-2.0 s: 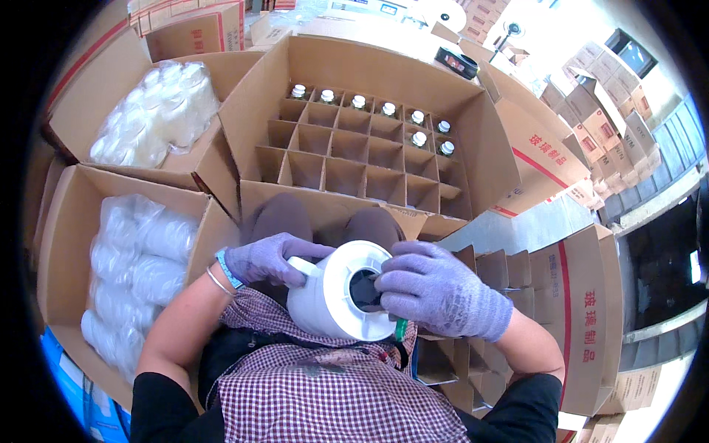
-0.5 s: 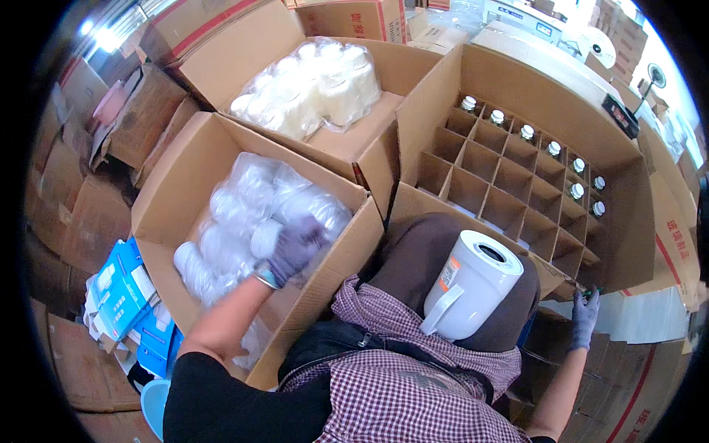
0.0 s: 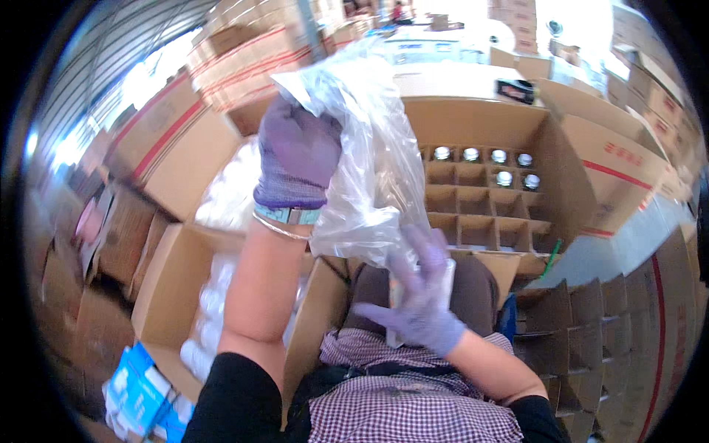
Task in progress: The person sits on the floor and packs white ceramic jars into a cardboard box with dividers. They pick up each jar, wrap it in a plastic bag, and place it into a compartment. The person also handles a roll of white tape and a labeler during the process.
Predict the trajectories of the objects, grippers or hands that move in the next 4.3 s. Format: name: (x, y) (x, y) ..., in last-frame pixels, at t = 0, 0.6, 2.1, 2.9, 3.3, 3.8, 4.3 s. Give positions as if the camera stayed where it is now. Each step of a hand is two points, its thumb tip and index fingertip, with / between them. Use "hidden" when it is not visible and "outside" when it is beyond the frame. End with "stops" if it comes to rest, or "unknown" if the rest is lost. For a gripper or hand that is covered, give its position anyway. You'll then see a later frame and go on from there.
white thermos jug with handle: (421, 297) (421, 297) (628, 368) hidden hidden hidden hidden
white thermos jug with handle: (263, 323) (263, 323) (263, 323) (263, 323) (277, 327) (272, 332) (241, 305)
clear plastic bag: (366, 155) (409, 199) (640, 362) hidden hidden hidden hidden
left hand: (314, 98)/(329, 83) (358, 200)/(364, 192) (447, 321)/(452, 308) (243, 285)/(236, 280) (262, 327)/(247, 323) (266, 339)/(221, 325) (241, 326)/(181, 307)
right hand: (377, 283)/(402, 235) (437, 216)/(438, 188) (617, 403)/(630, 401) (623, 382)/(631, 384) (544, 304)/(552, 284) (464, 296)/(459, 271) (460, 304)/(457, 277)

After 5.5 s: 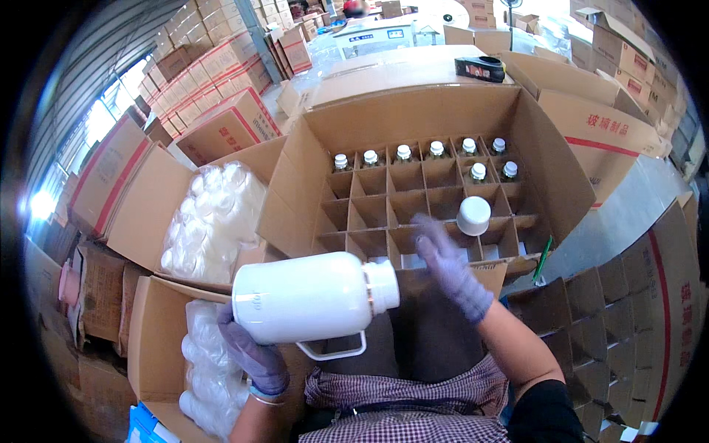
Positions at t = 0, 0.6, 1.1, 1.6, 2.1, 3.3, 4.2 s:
white thermos jug with handle: (310, 299) (364, 313) (375, 319) (374, 383) (396, 347) (530, 313) (437, 346)
white thermos base with black center: (238, 305) (288, 319) (307, 330) (314, 350) (321, 368) (419, 256) (419, 256)
silver glass liner with white stopper: (477, 173) (477, 173) (477, 173) (477, 173) (477, 173) (473, 178) (345, 379)
left hand: (234, 328)/(242, 304) (299, 382)/(269, 281) (317, 378)/(287, 282) (302, 335)/(347, 330) (358, 426)/(322, 335) (480, 184)/(471, 164) (355, 376)/(337, 298)
right hand: (417, 240)/(419, 226) (450, 293)/(436, 265) (435, 304)/(439, 271) (434, 419)/(416, 384) (459, 322)/(459, 297) (584, 331)/(593, 312) (507, 310)/(493, 289)

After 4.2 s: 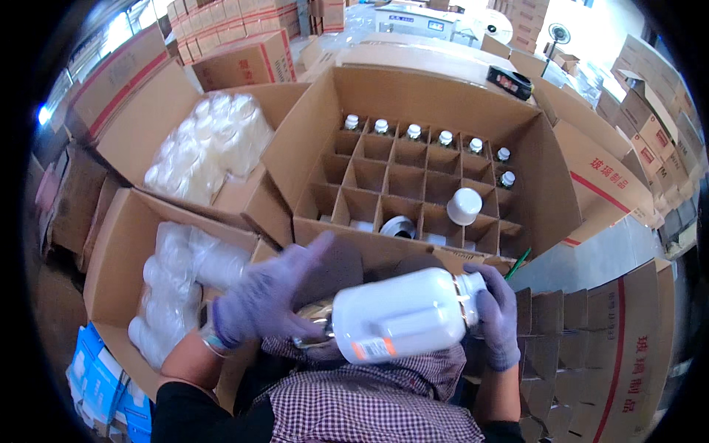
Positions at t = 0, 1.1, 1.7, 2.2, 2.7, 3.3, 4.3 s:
white thermos jug with handle: (404, 316) (327, 332) (328, 342) (310, 314) (309, 237) (337, 278) (369, 303)
white thermos cup lid: (464, 206) (464, 206) (464, 206) (464, 206) (396, 248) hidden hidden
white thermos base with black center: (398, 229) (398, 229) (398, 229) (398, 229) (397, 229) (397, 228) (369, 229)
silver glass liner with white stopper: (316, 324) (440, 371) (446, 371) (361, 345) (361, 326) (361, 282) hidden
left hand: (324, 325)/(327, 239) (330, 329)/(331, 279) (324, 359)/(330, 297) (264, 299)/(281, 287) (248, 254)/(257, 231) (297, 313)/(295, 296) (351, 258)/(369, 222)
right hand: (482, 294)/(471, 272) (366, 383)/(400, 309) (359, 395)/(371, 313) (379, 271)/(371, 214) (401, 270)/(418, 221) (401, 231)/(407, 218) (374, 264)/(394, 205)

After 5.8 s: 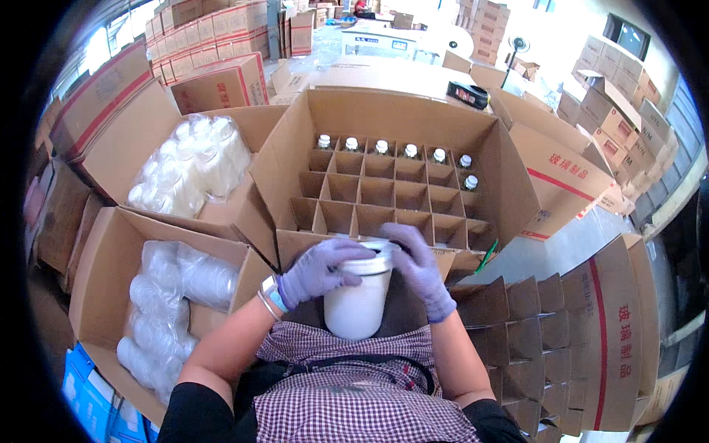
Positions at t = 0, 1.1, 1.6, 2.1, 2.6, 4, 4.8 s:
white thermos jug with handle: (357, 293) (347, 290) (353, 303) (338, 314) (377, 314) (371, 304) (367, 330)
green-handled pliers: (487, 256) (487, 256) (487, 256) (487, 256) (487, 256) (488, 252) (423, 347)
white thermos base with black center: (363, 254) (350, 248) (356, 261) (334, 290) (396, 283) (384, 279) (393, 324)
left hand: (359, 283)/(365, 254) (312, 230)/(335, 245) (325, 265)/(336, 264) (359, 276)/(364, 259) (366, 353)/(359, 293) (350, 324)/(338, 288) (336, 328)/(364, 298)
right hand: (392, 252)/(386, 236) (371, 260)/(366, 244) (376, 262)/(366, 262) (359, 332)/(337, 312) (383, 310)/(381, 257) (482, 243)/(497, 242) (426, 339)/(415, 336)

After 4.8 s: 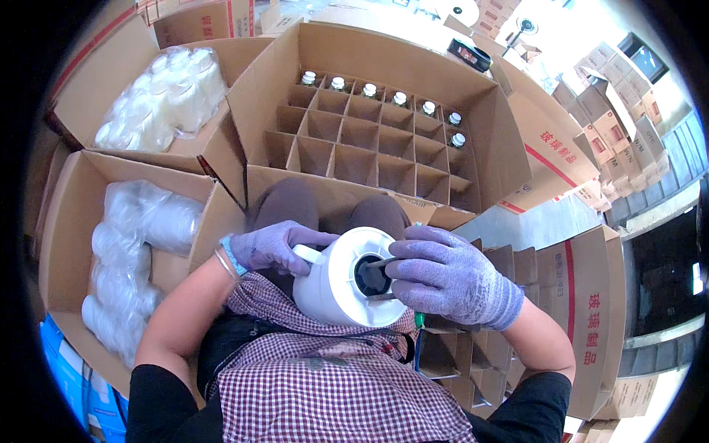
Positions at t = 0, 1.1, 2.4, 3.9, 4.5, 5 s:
white thermos jug with handle: (341, 281) (339, 269) (328, 234) (328, 234) (333, 230) (509, 265)
green-handled pliers: (412, 305) (413, 286) (474, 212) (464, 215) stops
clear plastic bag: (167, 219) (167, 219) (175, 217) (320, 134) (329, 198) (518, 250)
white thermos base with black center: (371, 276) (360, 260) (336, 196) (336, 196) hidden hidden
left hand: (308, 277)/(339, 245) (306, 258)/(322, 242) (189, 236)/(180, 213) (268, 114)/(287, 110) (309, 260)/(299, 256) (418, 351)/(424, 338)
right hand: (410, 296)/(401, 292) (402, 275)/(394, 265) (467, 214)/(479, 204) (368, 157)/(365, 151) (348, 292)/(353, 273) (466, 304)/(516, 296)

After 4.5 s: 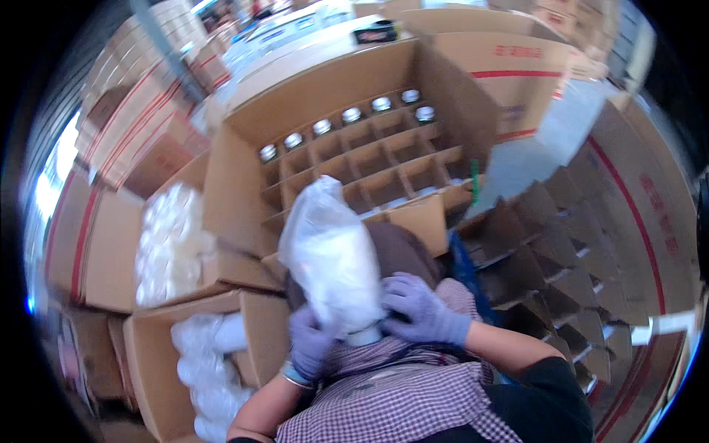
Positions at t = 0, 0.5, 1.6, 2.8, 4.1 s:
white thermos jug with handle: (343, 282) (521, 221) hidden hidden hidden
white thermos jug with handle: (227, 333) (227, 333) (227, 333) (191, 370) (417, 206)
clear plastic bag: (330, 255) (567, 215) hidden hidden hidden
white thermos base with black center: hidden hidden hidden (180, 394) (317, 207)
left hand: (341, 317)/(334, 316) (476, 349)/(477, 333) (205, 371)/(205, 376) (205, 404)/(188, 394) (329, 226)/(311, 216)
right hand: (389, 325)/(383, 307) (501, 282)/(553, 242) unknown

